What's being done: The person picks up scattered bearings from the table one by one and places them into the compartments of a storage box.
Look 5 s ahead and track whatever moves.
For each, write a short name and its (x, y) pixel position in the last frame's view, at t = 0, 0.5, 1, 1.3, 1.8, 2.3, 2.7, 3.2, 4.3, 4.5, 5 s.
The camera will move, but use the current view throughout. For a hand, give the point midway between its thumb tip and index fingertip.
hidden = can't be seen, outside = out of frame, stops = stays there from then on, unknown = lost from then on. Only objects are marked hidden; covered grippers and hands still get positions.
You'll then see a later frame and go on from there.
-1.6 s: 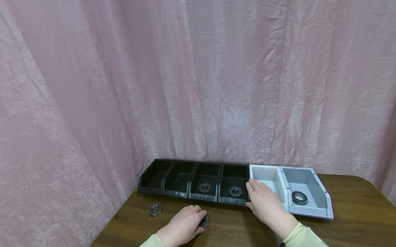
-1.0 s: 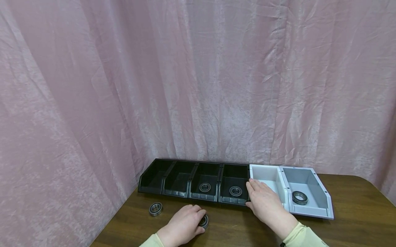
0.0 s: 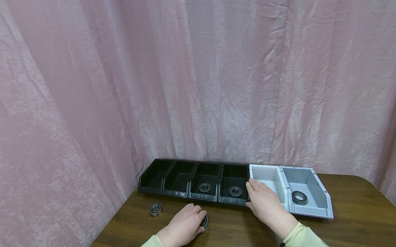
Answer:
round metal ball bearing: (201, 220) (201, 220) (201, 220) (201, 218) (201, 212) (200, 204) (197, 196) (194, 190) (188, 178) (186, 176) (183, 175)
left hand: (203, 222) (203, 222) (203, 222) (203, 220) (203, 212) (202, 204) (200, 196) (196, 189) (189, 176) (188, 175) (185, 175)

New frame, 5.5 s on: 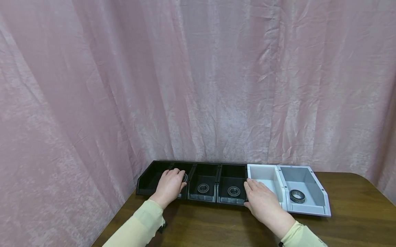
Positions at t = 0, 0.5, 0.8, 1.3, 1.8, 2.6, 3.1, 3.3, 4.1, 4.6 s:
round metal ball bearing: (181, 178) (180, 176) (179, 177) (180, 180) (179, 181) (178, 183) stops
left hand: (183, 177) (182, 176) (181, 178) (181, 180) (180, 182) (180, 185) stops

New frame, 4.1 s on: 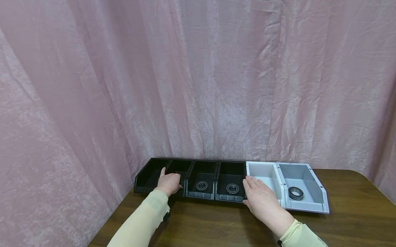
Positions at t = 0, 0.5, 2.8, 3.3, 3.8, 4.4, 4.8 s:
left hand: (178, 186) (179, 185) (173, 179) (171, 181) (168, 185) (162, 192) (160, 196)

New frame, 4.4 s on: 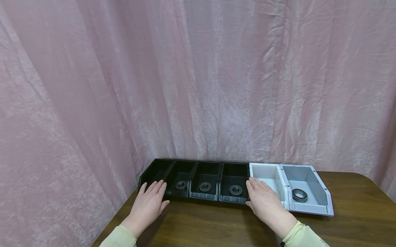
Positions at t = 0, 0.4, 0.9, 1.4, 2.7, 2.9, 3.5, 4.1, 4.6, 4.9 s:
left hand: (166, 192) (164, 196) (161, 201) (159, 206) (156, 217) (155, 216) (155, 216) (157, 213) stops

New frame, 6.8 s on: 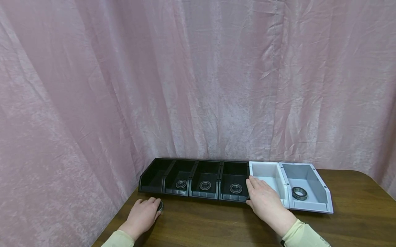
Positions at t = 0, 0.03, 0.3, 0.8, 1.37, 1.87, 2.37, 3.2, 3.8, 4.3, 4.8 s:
round metal ball bearing: (157, 206) (157, 206) (156, 206) (157, 205) (157, 205) (157, 206) (156, 206) (156, 205) (155, 201) (155, 198) (156, 193)
left hand: (159, 207) (159, 207) (159, 207) (159, 207) (159, 208) (158, 209) (158, 209) (158, 206) (157, 202) (157, 198) (158, 193)

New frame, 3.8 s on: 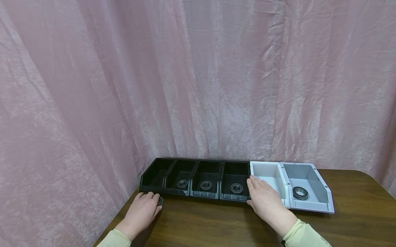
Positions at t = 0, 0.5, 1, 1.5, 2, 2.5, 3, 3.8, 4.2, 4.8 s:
round metal ball bearing: (157, 201) (157, 197) (157, 193) (158, 186) (158, 180) (158, 174) (158, 171) (158, 166) stops
left hand: (159, 202) (158, 198) (159, 192) (159, 185) (160, 180) (159, 174) (159, 170) stops

